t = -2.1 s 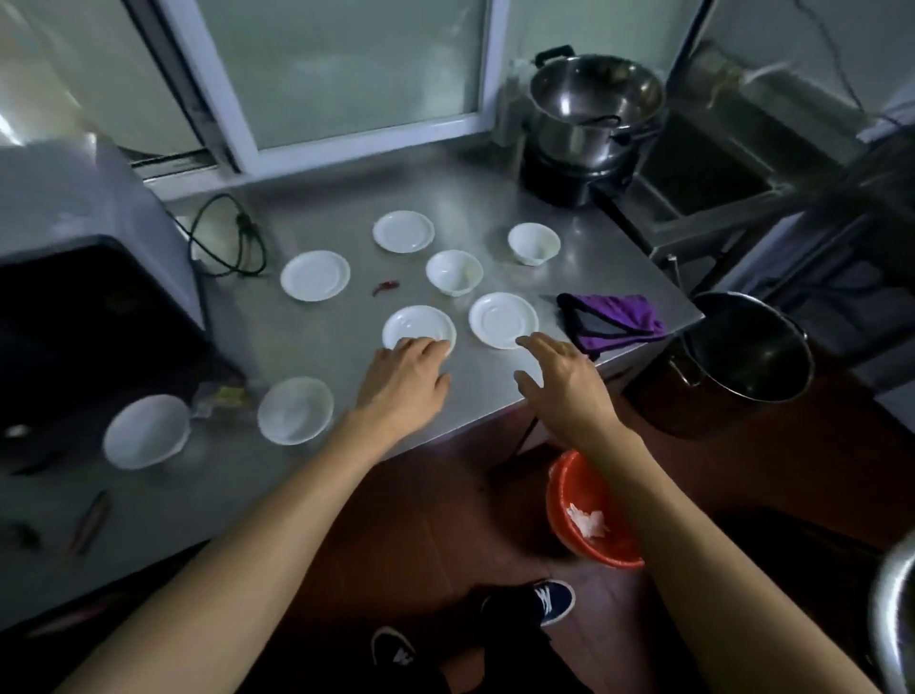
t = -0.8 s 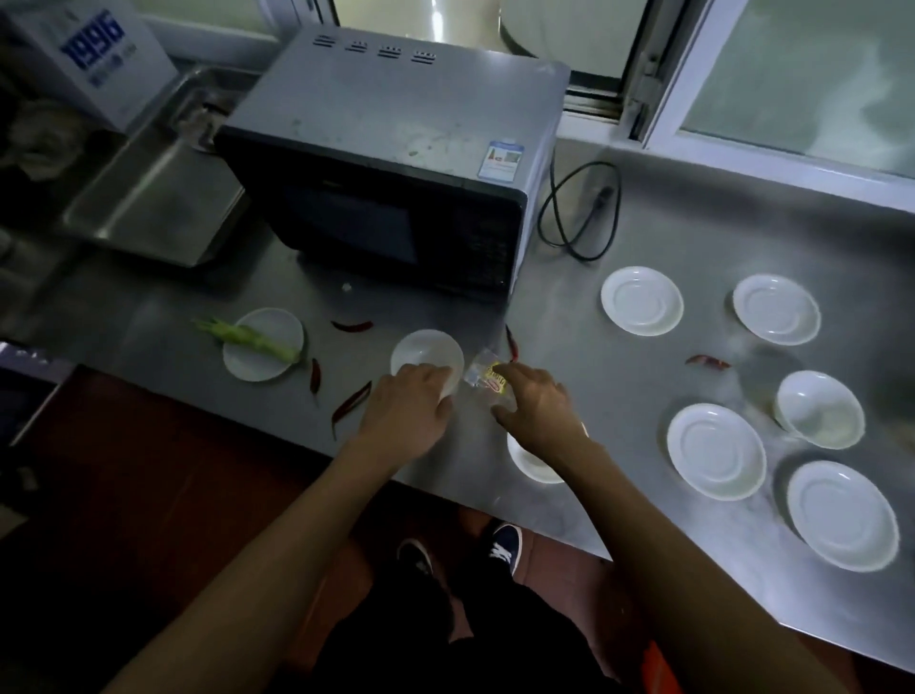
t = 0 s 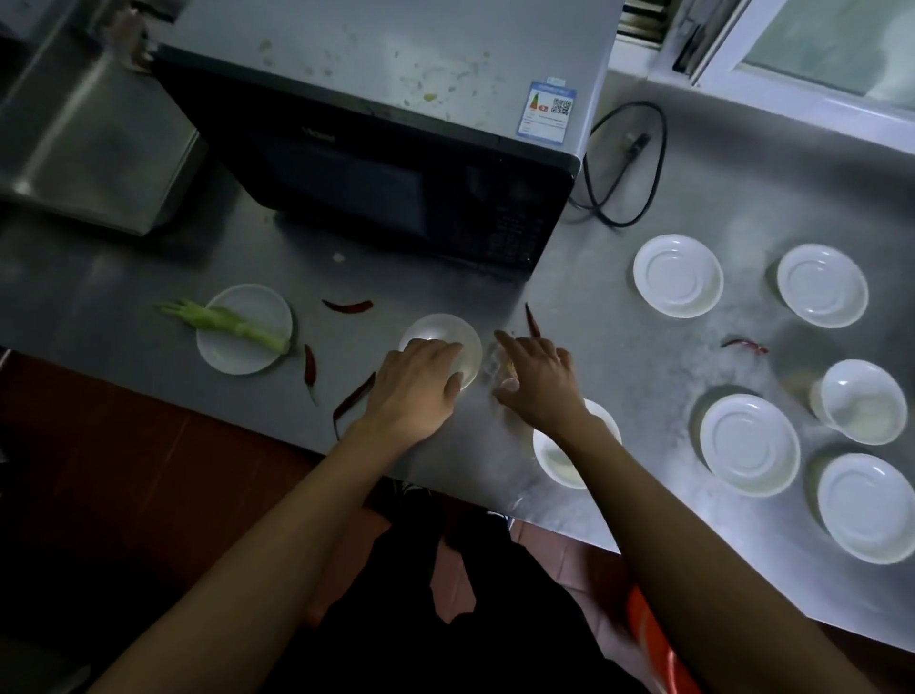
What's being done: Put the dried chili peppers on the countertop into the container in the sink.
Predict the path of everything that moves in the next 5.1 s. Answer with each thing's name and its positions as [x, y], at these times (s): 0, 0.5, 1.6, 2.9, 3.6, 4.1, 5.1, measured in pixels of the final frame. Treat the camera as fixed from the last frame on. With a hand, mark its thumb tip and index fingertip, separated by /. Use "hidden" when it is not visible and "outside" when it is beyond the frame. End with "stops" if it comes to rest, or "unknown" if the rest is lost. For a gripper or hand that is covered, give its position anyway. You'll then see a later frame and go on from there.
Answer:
clear plastic wrapper with yellow label: [505, 372] [504, 353] [415, 340] [392, 297] [461, 353] [609, 551] outside
left hand: [456, 373]/[455, 344] [447, 372]/[446, 345] [340, 325]/[344, 302] [322, 263]/[330, 262] [390, 309]/[398, 308] [544, 512]/[539, 515] outside
right hand: [495, 390]/[500, 334] [497, 378]/[501, 318] [416, 367]/[408, 306] [364, 303]/[385, 256] [437, 382]/[461, 329] [595, 623]/[640, 582] outside

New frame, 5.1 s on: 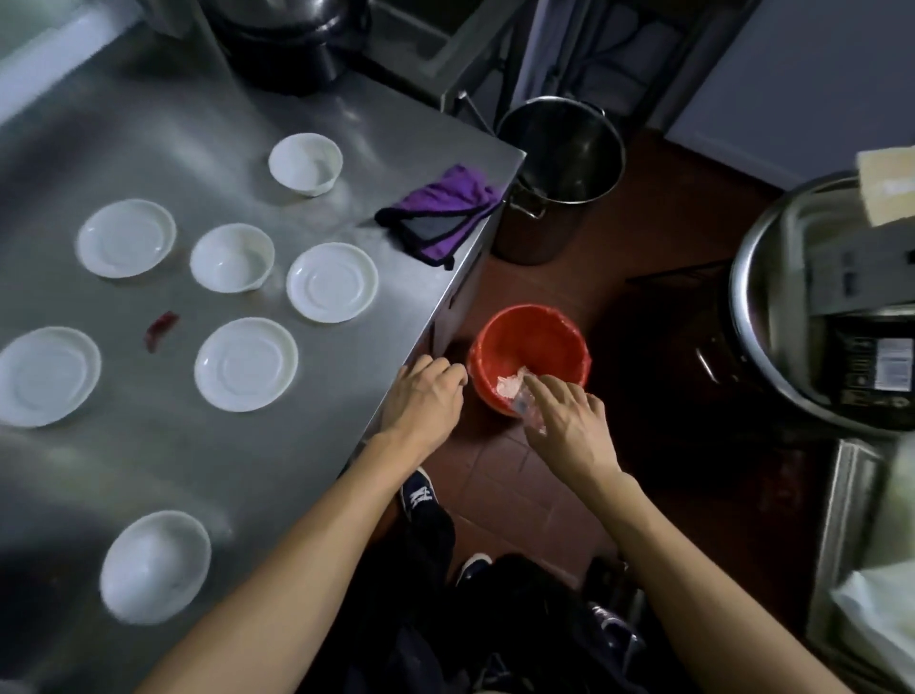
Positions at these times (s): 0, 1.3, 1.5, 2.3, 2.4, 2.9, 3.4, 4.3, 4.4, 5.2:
clear plastic wrapper with yellow label: [528, 408] [567, 385] [555, 386] [526, 374] [526, 374] [526, 374] [526, 374] [526, 374] [526, 374] hidden
left hand: [453, 391]/[456, 387] [563, 325]/[563, 327] [543, 332]/[544, 335] [516, 359]/[520, 365] [519, 358]/[520, 363] [535, 341]/[532, 340] [577, 288]/[571, 275] [495, 240]/[477, 214] [464, 251]/[445, 225] [158, 447]/[125, 424]
right hand: [533, 425]/[531, 375] [603, 342]/[602, 327] [581, 356]/[584, 334] [540, 383]/[536, 363] [538, 384]/[536, 363] [568, 364]/[567, 343] [607, 312]/[605, 282] [551, 233]/[531, 188] [523, 243]/[503, 195] [246, 385]/[212, 350]

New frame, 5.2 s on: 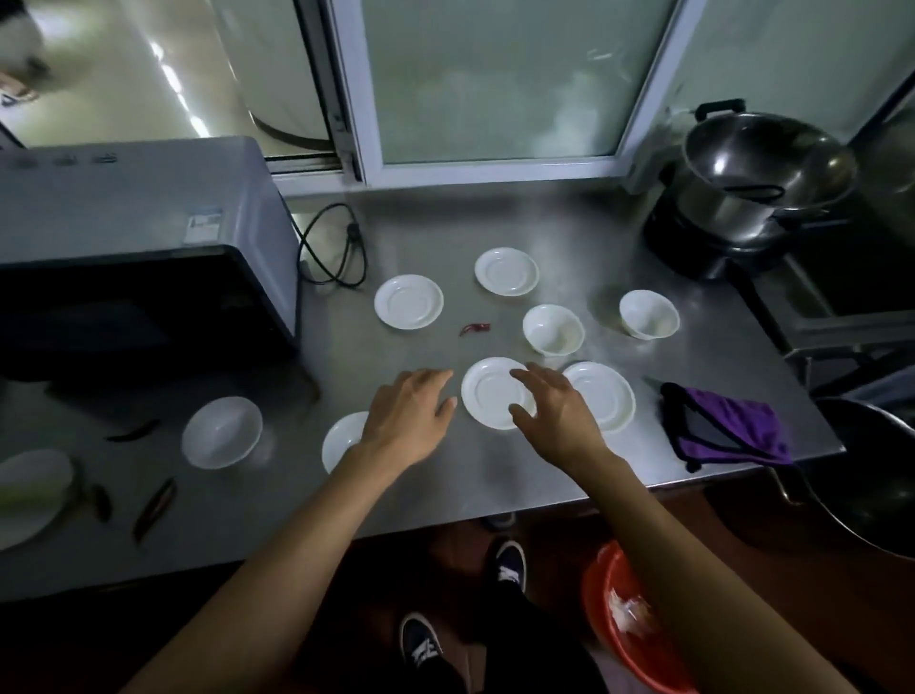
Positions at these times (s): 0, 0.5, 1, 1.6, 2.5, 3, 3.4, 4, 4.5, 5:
small wrinkled dried chili: [475, 329] [475, 329] [462, 334] [401, 353] [352, 364] [314, 391] [164, 478] outside outside outside
long-stemmed dried chili: [310, 386] [310, 386] [310, 386] [305, 373] [310, 368] [264, 414] [97, 531] outside outside outside
left hand: [451, 397]/[447, 370] [444, 348]/[433, 332] [421, 355]/[406, 346] [328, 380]/[322, 375] [291, 383]/[296, 374] [251, 442]/[255, 426] [81, 576]/[80, 561] outside outside outside
right hand: [516, 412]/[518, 375] [495, 343]/[476, 322] [473, 334]/[468, 334] [410, 352]/[404, 354] [355, 365]/[348, 360] [320, 391]/[309, 389] [173, 481]/[154, 483] outside outside outside

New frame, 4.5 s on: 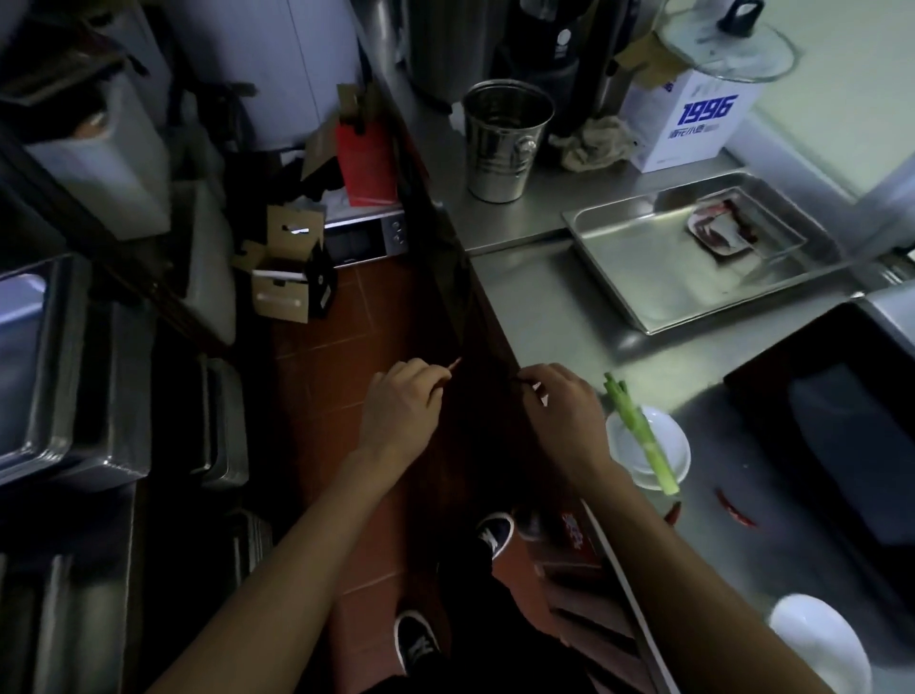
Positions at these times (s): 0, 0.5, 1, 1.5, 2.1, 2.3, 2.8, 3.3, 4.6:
small wrinkled dried chili: [525, 379] [637, 290] [709, 283] [734, 245] [770, 220] [771, 221] [741, 207] [735, 200] hidden
long-stemmed dried chili: [452, 366] [568, 271] [666, 253] [727, 208] [757, 217] [740, 227] [726, 213] [726, 213] hidden
left hand: [437, 389]/[445, 372] [556, 282]/[564, 274] [647, 258]/[656, 255] [708, 207]/[721, 209] [744, 211]/[756, 213] [738, 217]/[746, 218] [724, 192]/[725, 195] [714, 195]/[720, 197] [653, 419]/[674, 423]
right hand: [528, 391]/[518, 378] [638, 302]/[630, 290] [712, 292]/[708, 283] [733, 255]/[735, 247] [769, 229]/[771, 222] [770, 230]/[772, 222] [746, 213]/[745, 209] [749, 215]/[752, 213] [656, 508]/[680, 509]

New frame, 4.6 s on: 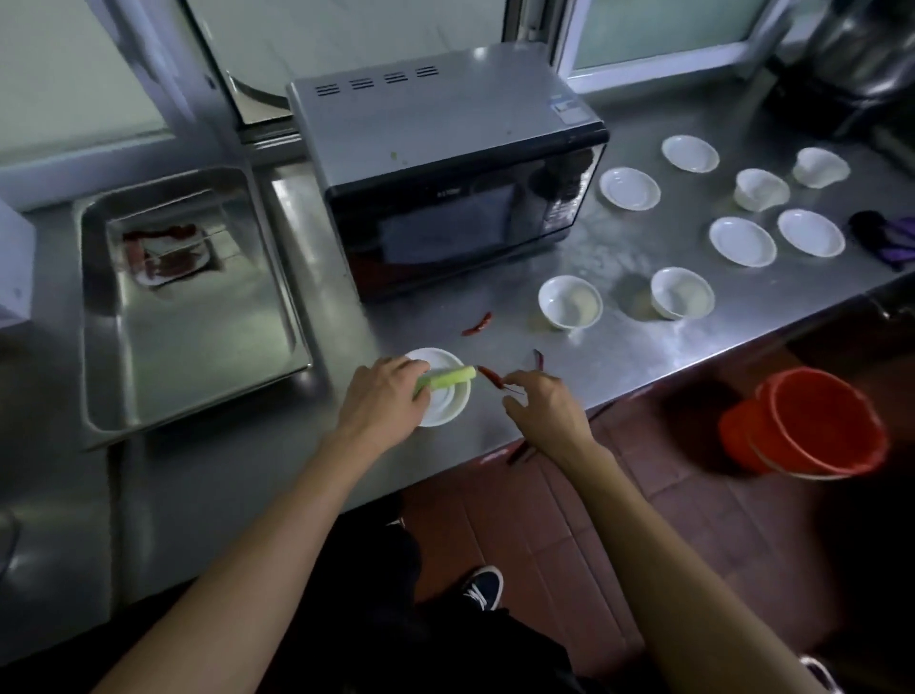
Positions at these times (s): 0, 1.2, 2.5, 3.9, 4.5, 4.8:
long dried red chili: [539, 361] [541, 350] [515, 305] [169, 232] [142, 233] [142, 233]
short dried red chili: [490, 376] [511, 367] [469, 335] [119, 267] [115, 241] [140, 225]
left hand: [426, 387]/[426, 368] [490, 377]/[496, 371] [453, 345]/[458, 342] [120, 280]/[131, 276] [120, 255]/[126, 251] [134, 234]/[145, 232]
right hand: [508, 400]/[504, 379] [544, 366]/[547, 366] [517, 309]/[508, 304] [175, 234]/[166, 233] [165, 230]/[157, 228] [181, 210]/[174, 209]

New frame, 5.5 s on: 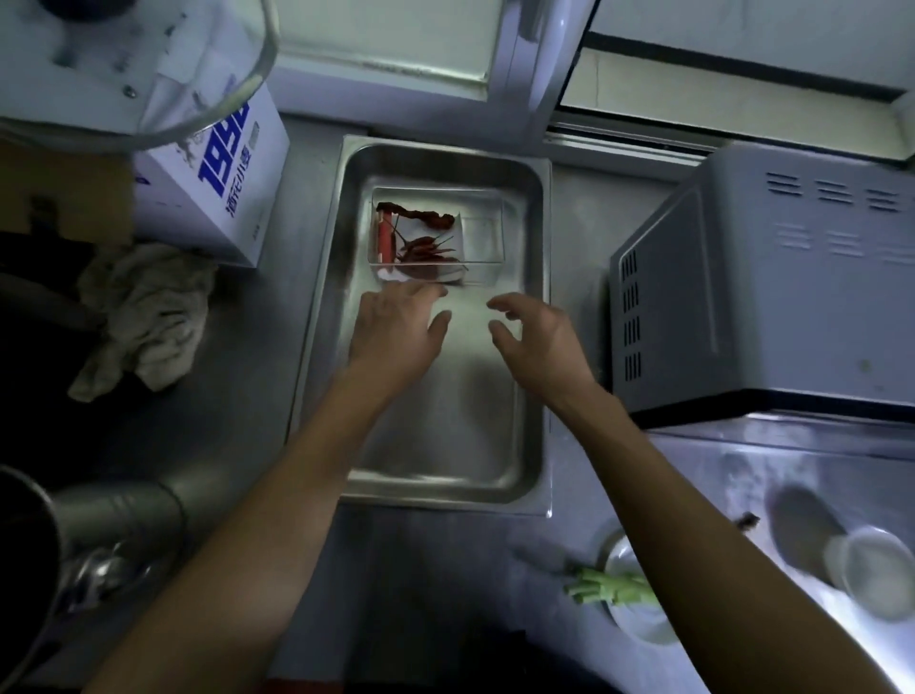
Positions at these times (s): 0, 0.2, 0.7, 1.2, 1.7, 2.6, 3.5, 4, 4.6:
curved dried red chili: [746, 522] [746, 522] [746, 522] [746, 522] [746, 522] [759, 526] [764, 535] [611, 483] [468, 353]
left hand: [446, 309]/[440, 286] [483, 374]/[482, 345] [627, 532]/[622, 505] outside/[813, 683] [807, 664]/[809, 641] [760, 528]/[745, 524] [760, 547]/[757, 541] [606, 499]/[603, 490] [455, 362]/[457, 353]
right hand: [494, 323]/[491, 300] [525, 404]/[520, 382] [694, 559]/[688, 531] outside outside [862, 585]/[847, 552] [856, 566]/[829, 531] [704, 521]/[680, 488] [544, 404]/[531, 383]

